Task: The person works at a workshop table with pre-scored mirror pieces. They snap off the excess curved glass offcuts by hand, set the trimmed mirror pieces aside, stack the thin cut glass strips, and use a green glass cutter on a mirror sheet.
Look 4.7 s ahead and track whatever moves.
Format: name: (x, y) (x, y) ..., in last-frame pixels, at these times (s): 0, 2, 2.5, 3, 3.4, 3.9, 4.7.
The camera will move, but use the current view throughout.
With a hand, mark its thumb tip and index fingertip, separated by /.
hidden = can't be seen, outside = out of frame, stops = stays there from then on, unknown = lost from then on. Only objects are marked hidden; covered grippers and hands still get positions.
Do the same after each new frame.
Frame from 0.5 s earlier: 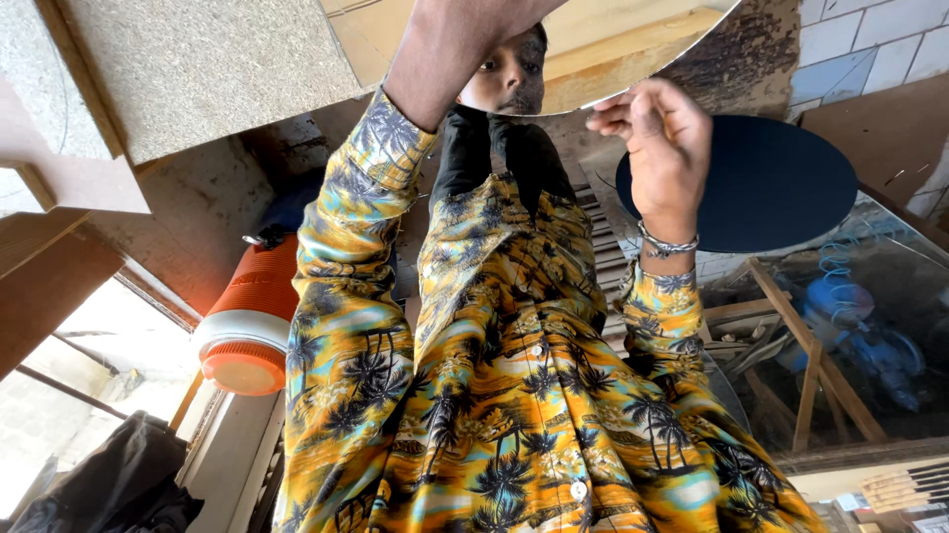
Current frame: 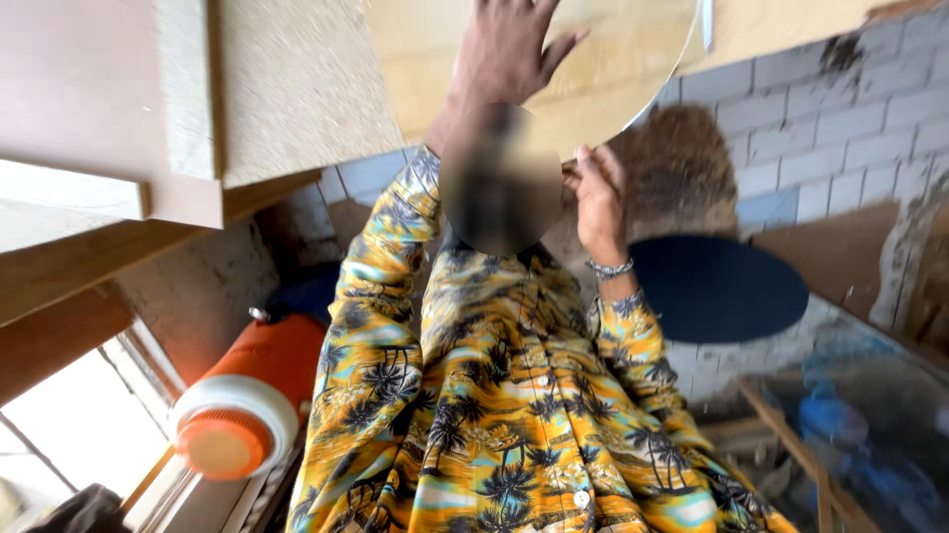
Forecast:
round mirror: (534, 56) outside outside outside outside outside outside
right hand: (585, 150)/(573, 150) outside outside outside outside outside outside

